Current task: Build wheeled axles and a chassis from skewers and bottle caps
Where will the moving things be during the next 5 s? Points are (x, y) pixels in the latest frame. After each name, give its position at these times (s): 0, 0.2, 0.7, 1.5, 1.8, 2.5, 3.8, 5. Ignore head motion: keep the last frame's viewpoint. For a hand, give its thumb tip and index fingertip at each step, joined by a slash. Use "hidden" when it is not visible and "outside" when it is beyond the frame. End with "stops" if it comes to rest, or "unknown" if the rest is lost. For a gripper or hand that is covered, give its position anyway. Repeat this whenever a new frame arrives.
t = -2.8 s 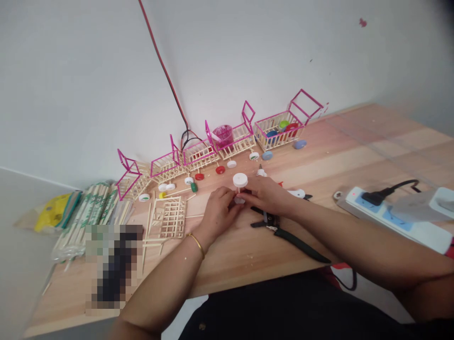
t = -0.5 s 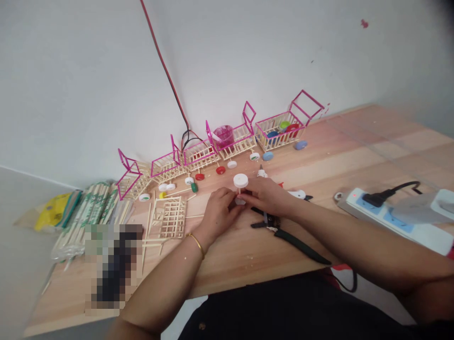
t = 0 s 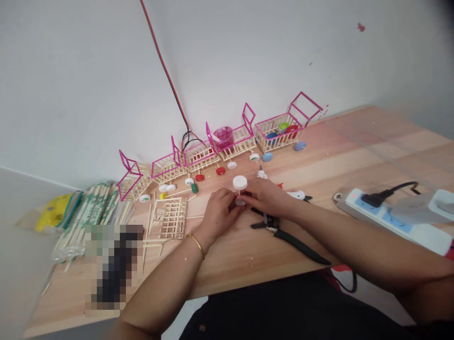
skewer axle with two white bottle-cap wheels: (240, 192) (240, 193) (239, 193) (248, 177) (241, 187) (231, 186) (239, 199) (238, 203)
left hand: (244, 205)/(241, 200) (244, 206)/(242, 200) (243, 206)/(243, 199) (244, 208)/(237, 187) (242, 203)/(242, 201) (232, 197)/(234, 201) (217, 186)/(222, 196) (225, 189)/(227, 199)
right hand: (239, 197)/(242, 200) (239, 197)/(241, 200) (238, 199)/(241, 200) (242, 186)/(246, 190) (239, 196)/(244, 200) (242, 193)/(240, 194) (241, 201)/(234, 200) (240, 206)/(240, 209)

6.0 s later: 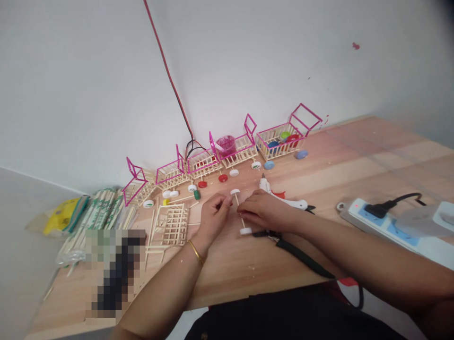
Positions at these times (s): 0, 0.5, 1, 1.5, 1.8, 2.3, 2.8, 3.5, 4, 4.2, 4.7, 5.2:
skewer axle with two white bottle-cap wheels: (240, 212) (240, 211) (240, 211) (240, 212) (240, 211) (241, 210) (229, 200) (244, 206) stops
unpainted wooden skewer lattice chassis: (174, 226) (174, 226) (174, 226) (174, 226) (174, 226) (174, 226) (174, 226) (174, 226) (174, 226) (164, 224) (153, 221) (164, 226)
left hand: (231, 198)/(232, 207) (232, 199)/(232, 208) (232, 199)/(232, 208) (231, 198)/(231, 205) (233, 201)/(234, 203) (244, 210)/(239, 210) (230, 197)/(226, 194) (243, 210)/(242, 208) (230, 203)/(231, 204) (213, 203)/(213, 202) (197, 198)/(197, 199) (248, 210)/(249, 214)
right hand: (243, 216)/(245, 218) (243, 216)/(243, 218) (242, 216)/(242, 217) (243, 209)/(240, 210) (246, 201)/(242, 203) (248, 194)/(242, 193) (247, 194)/(244, 195) (243, 200)/(246, 202) (246, 193)/(247, 199) (246, 193)/(246, 200) (246, 195)/(247, 201) (249, 192)/(248, 199)

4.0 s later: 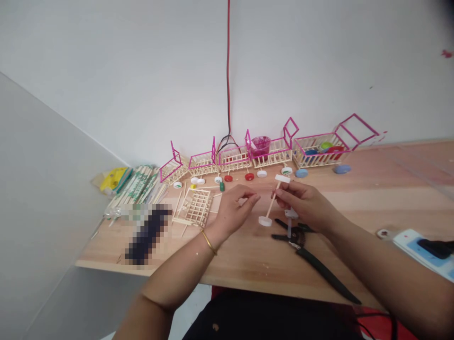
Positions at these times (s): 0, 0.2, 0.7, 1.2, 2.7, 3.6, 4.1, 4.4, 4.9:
skewer axle with two white bottle-cap wheels: (274, 200) (273, 201) (274, 203) (275, 202) (259, 191) (265, 196) (266, 195) (272, 188) (274, 187)
unpainted wooden skewer lattice chassis: (195, 207) (190, 203) (181, 198) (191, 204) stops
left hand: (259, 196)/(257, 198) (240, 193)/(240, 193) (224, 187)/(223, 188) (276, 206)/(274, 212) (262, 199)/(261, 202) (268, 206)/(268, 208) (267, 206)/(270, 205) (270, 214)/(266, 202) (272, 215)/(268, 208)
right hand: (275, 191)/(274, 198) (276, 191)/(274, 198) (277, 192)/(275, 199) (281, 189)/(277, 197) (276, 200)/(271, 200) (270, 221)/(256, 201) (269, 219)/(257, 197) (270, 211)/(263, 192) (272, 211)/(265, 192)

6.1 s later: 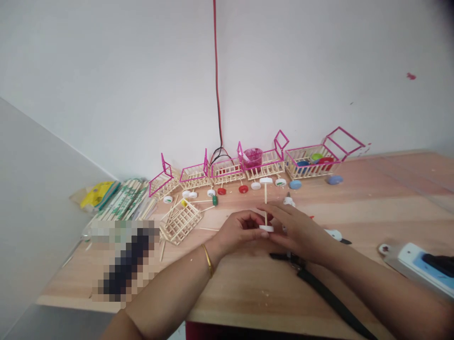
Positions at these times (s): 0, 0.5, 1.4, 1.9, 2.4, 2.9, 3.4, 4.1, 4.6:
left hand: (269, 236)/(263, 229) (269, 238)/(264, 225) (265, 225)/(268, 231) (264, 226)/(266, 228) (269, 234)/(268, 227) stops
right hand: (266, 230)/(256, 208) (267, 231)/(255, 208) (265, 236)/(253, 217) (266, 235)/(254, 218) (266, 230)/(256, 209) (266, 229)/(255, 215) stops

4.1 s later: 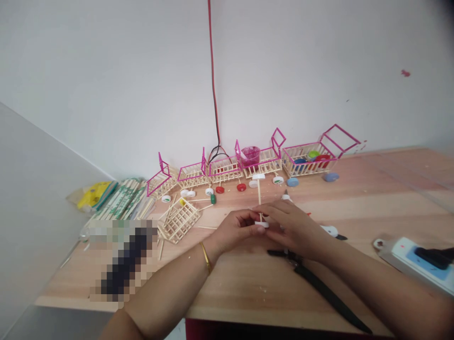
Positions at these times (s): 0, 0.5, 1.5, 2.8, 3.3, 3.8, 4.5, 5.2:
right hand: (263, 227)/(254, 215) (263, 227)/(253, 214) (263, 226)/(255, 216) (263, 224)/(255, 213) (264, 225)/(256, 216) (265, 225)/(254, 214) (264, 226)/(254, 213) (270, 219)/(259, 209)

